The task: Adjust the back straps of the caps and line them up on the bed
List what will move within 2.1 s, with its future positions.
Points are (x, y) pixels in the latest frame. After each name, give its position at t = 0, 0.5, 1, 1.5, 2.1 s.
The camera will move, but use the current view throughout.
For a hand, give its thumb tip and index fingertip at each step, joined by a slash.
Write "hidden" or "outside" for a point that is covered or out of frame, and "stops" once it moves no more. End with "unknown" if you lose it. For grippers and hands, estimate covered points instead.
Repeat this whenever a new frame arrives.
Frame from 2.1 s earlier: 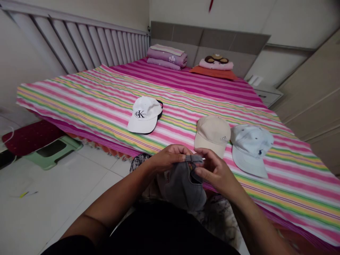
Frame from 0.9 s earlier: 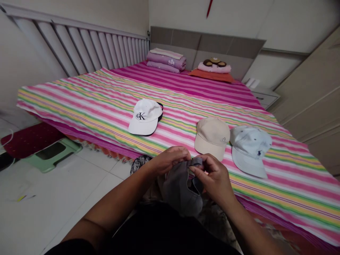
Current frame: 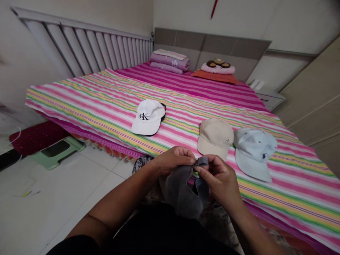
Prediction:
left hand: (195, 161)/(193, 161) (189, 158)/(185, 158) (192, 156)/(193, 163) (192, 166)/(191, 167) (193, 166)/(192, 159)
right hand: (196, 166)/(199, 161) (200, 167)/(202, 162) (194, 168)/(197, 161) (197, 167)/(197, 163) (193, 159)/(195, 167)

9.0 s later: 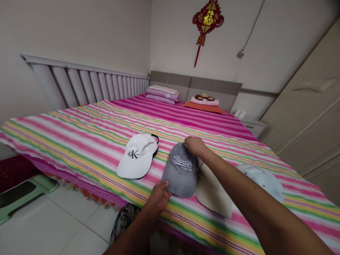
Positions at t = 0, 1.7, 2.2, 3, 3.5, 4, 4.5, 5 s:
grey cap with white lettering: (181, 169) (183, 177) stops
white CK cap: (138, 155) (126, 151) (124, 146) (179, 167) (197, 235) outside outside outside
left hand: (171, 182)/(172, 177) (121, 170)/(120, 174) (119, 162)/(115, 164) (161, 211)/(160, 194) (159, 233)/(165, 220) (176, 227)/(182, 209) (184, 237)/(185, 220) (193, 245)/(190, 231)
right hand: (185, 148)/(187, 145) (192, 249)/(188, 244) unknown

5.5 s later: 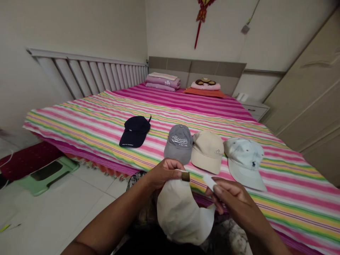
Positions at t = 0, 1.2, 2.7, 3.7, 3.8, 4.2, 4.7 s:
left hand: (183, 174)/(184, 174) (186, 178)/(184, 180) (189, 180)/(186, 182) (190, 182)/(185, 182) (190, 181)/(185, 182) (191, 180)/(188, 176) (190, 184)/(190, 175)
right hand: (213, 185)/(209, 198) (198, 187)/(205, 204) (197, 188)/(203, 202) (195, 184)/(199, 198) (195, 184)/(198, 198) (195, 182)/(197, 193) (195, 179)/(198, 191)

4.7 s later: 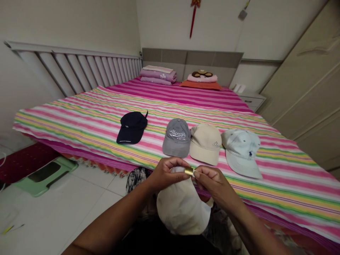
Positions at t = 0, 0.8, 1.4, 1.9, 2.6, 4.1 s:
left hand: (189, 177)/(188, 168) (188, 176)/(189, 168) (188, 175)/(188, 169) (186, 176)/(187, 169) (183, 172)/(182, 172) (184, 173)/(182, 176)
right hand: (193, 171)/(197, 183) (192, 173)/(196, 179) (190, 172)/(192, 179) (188, 172)/(191, 179) (182, 181)/(186, 177) (190, 175)/(194, 185)

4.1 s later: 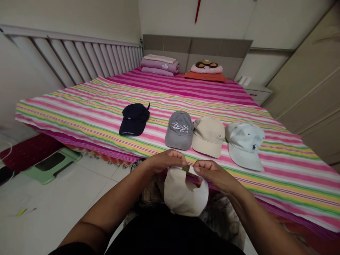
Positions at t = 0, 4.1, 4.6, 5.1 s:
white CK cap: (184, 192) hidden (189, 176) (184, 171)

